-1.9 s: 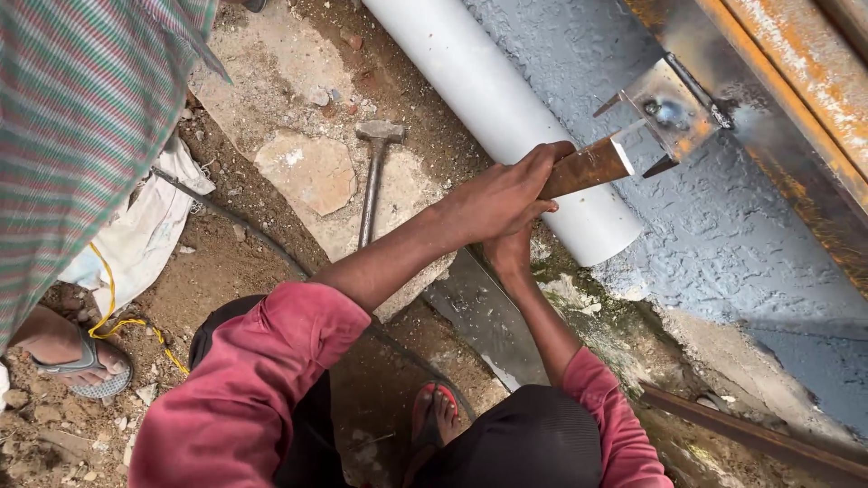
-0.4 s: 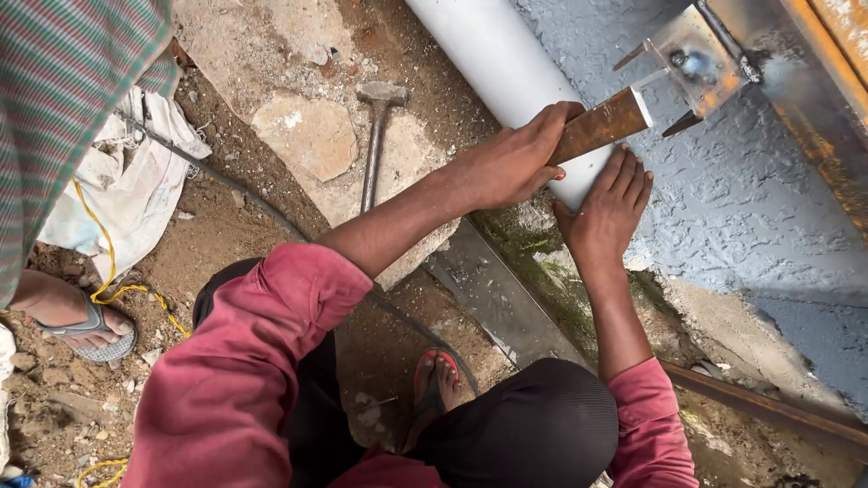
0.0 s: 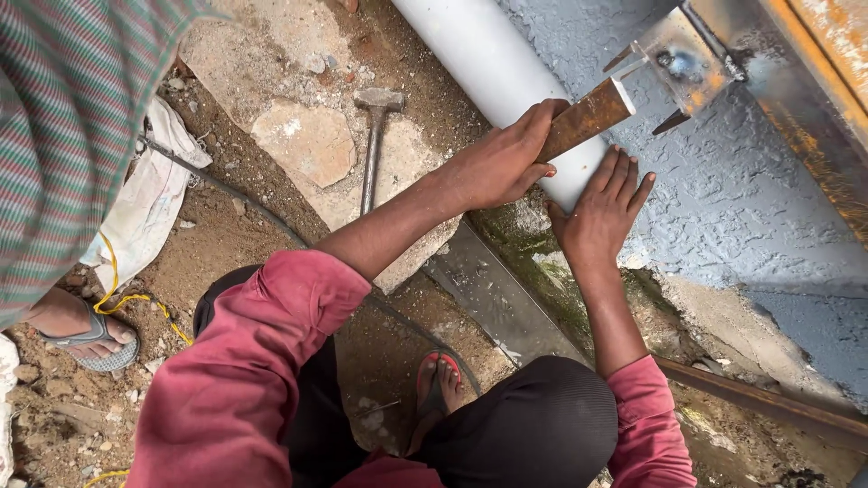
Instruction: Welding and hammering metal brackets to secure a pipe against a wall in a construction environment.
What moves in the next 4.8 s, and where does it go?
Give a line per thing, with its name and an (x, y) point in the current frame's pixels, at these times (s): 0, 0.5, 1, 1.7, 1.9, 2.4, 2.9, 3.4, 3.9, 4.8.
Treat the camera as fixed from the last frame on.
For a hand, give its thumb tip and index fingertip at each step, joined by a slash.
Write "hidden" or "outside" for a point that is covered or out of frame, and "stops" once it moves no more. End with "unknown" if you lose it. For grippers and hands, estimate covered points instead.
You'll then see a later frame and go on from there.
steel-handled sledge hammer: (373, 149) (373, 149) (373, 149) (373, 149) (373, 149) (366, 173) (459, 260) (474, 245) (456, 265) (477, 245)
rusty angle iron bar: (559, 134) (566, 137) (567, 126) (570, 130) (567, 129) (568, 136) (586, 139) (583, 142) stops
left hand: (551, 169)/(545, 95) (551, 169)/(552, 104) (548, 161)/(546, 94) (554, 165)/(560, 88) (548, 162)/(554, 88) (547, 172)/(555, 99) (559, 174)/(575, 98) (557, 180)/(568, 105) (558, 177)/(565, 107) (556, 184)/(571, 115)
right hand: (550, 209)/(621, 151) (554, 208)/(621, 147) (553, 207)/(621, 147) (519, 217)/(549, 206) (461, 254)/(481, 261) (358, 193)/(381, 179) (466, 268)/(467, 249) (480, 262)/(492, 256) (473, 278)/(483, 266) (487, 259)/(495, 251)

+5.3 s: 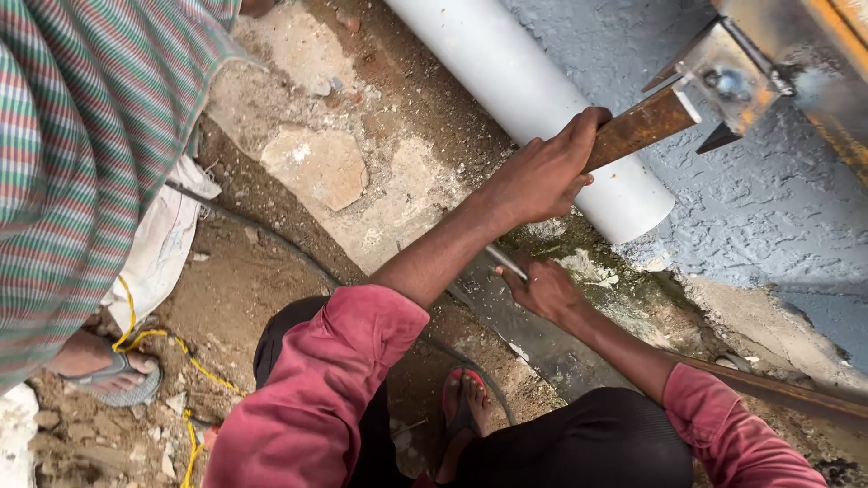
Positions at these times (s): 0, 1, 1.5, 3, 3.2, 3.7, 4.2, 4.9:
steel-handled sledge hammer: (498, 256) (580, 375) (548, 402) (665, 425) (597, 362) (542, 292) (561, 342) (687, 312)
rusty angle iron bar: (608, 142) (589, 150) (585, 148) (588, 156) (586, 152) (588, 148) (588, 147) (576, 144)
left hand: (582, 181)/(588, 112) (602, 146)/(589, 126) (585, 148)/(576, 128) (600, 154)/(586, 131) (598, 149)/(582, 139) (599, 151)/(582, 135) (591, 148)/(580, 131) (603, 149)/(583, 136)
right hand: (508, 272)/(509, 254) (616, 399)/(626, 331) (586, 392)/(588, 335) (684, 373)/(638, 347) (630, 314)/(597, 315) (570, 255)/(555, 268) (587, 265)/(570, 276) (658, 319)/(639, 323)

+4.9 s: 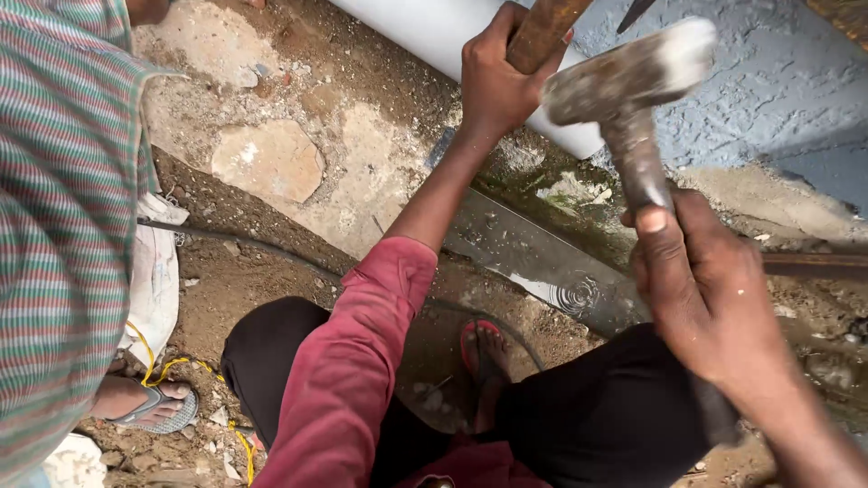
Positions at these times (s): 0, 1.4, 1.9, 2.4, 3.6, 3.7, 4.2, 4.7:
steel-handled sledge hammer: (654, 203) (517, 214) (509, 228) (524, 203) (510, 217) (523, 229) (489, 246) (457, 257)
rusty angle iron bar: (534, 43) (549, 59) (554, 53) (549, 59) (550, 51) (551, 55) (550, 55) (568, 58)
left hand: (566, 40)/(541, 31) (565, 70)/(553, 37) (568, 66)/(554, 35) (565, 68)/(550, 42) (568, 60)/(556, 26) (568, 61)/(555, 33) (566, 67)/(552, 25) (580, 72)/(564, 50)
right hand: (649, 217)/(636, 227) (492, 208)/(500, 198) (471, 243)/(480, 223) (490, 207)/(502, 195) (481, 226)/(495, 200) (487, 242)/(505, 228) (491, 215)/(489, 215) (455, 225)/(440, 232)

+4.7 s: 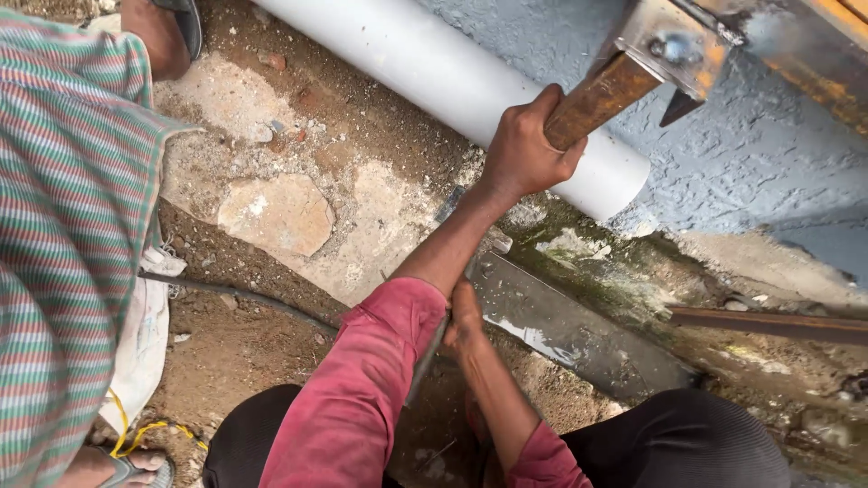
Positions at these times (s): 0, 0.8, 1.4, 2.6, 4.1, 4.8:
steel-handled sledge hammer: (454, 301) (544, 263) (527, 283) (404, 215) (583, 338) (568, 272)
rusty angle iron bar: (570, 119) (619, 126) (602, 122) (596, 119) stops
left hand: (580, 133)/(566, 112) (640, 144)/(630, 102) (623, 138)/(608, 104) (611, 140)/(595, 120) (612, 137)/(597, 113) (605, 138)/(593, 108)
right hand: (453, 269)/(437, 276) (512, 266)/(526, 257) (492, 283)/(519, 286) (433, 295)/(433, 268) (611, 313)/(577, 322) (631, 203)/(586, 230)

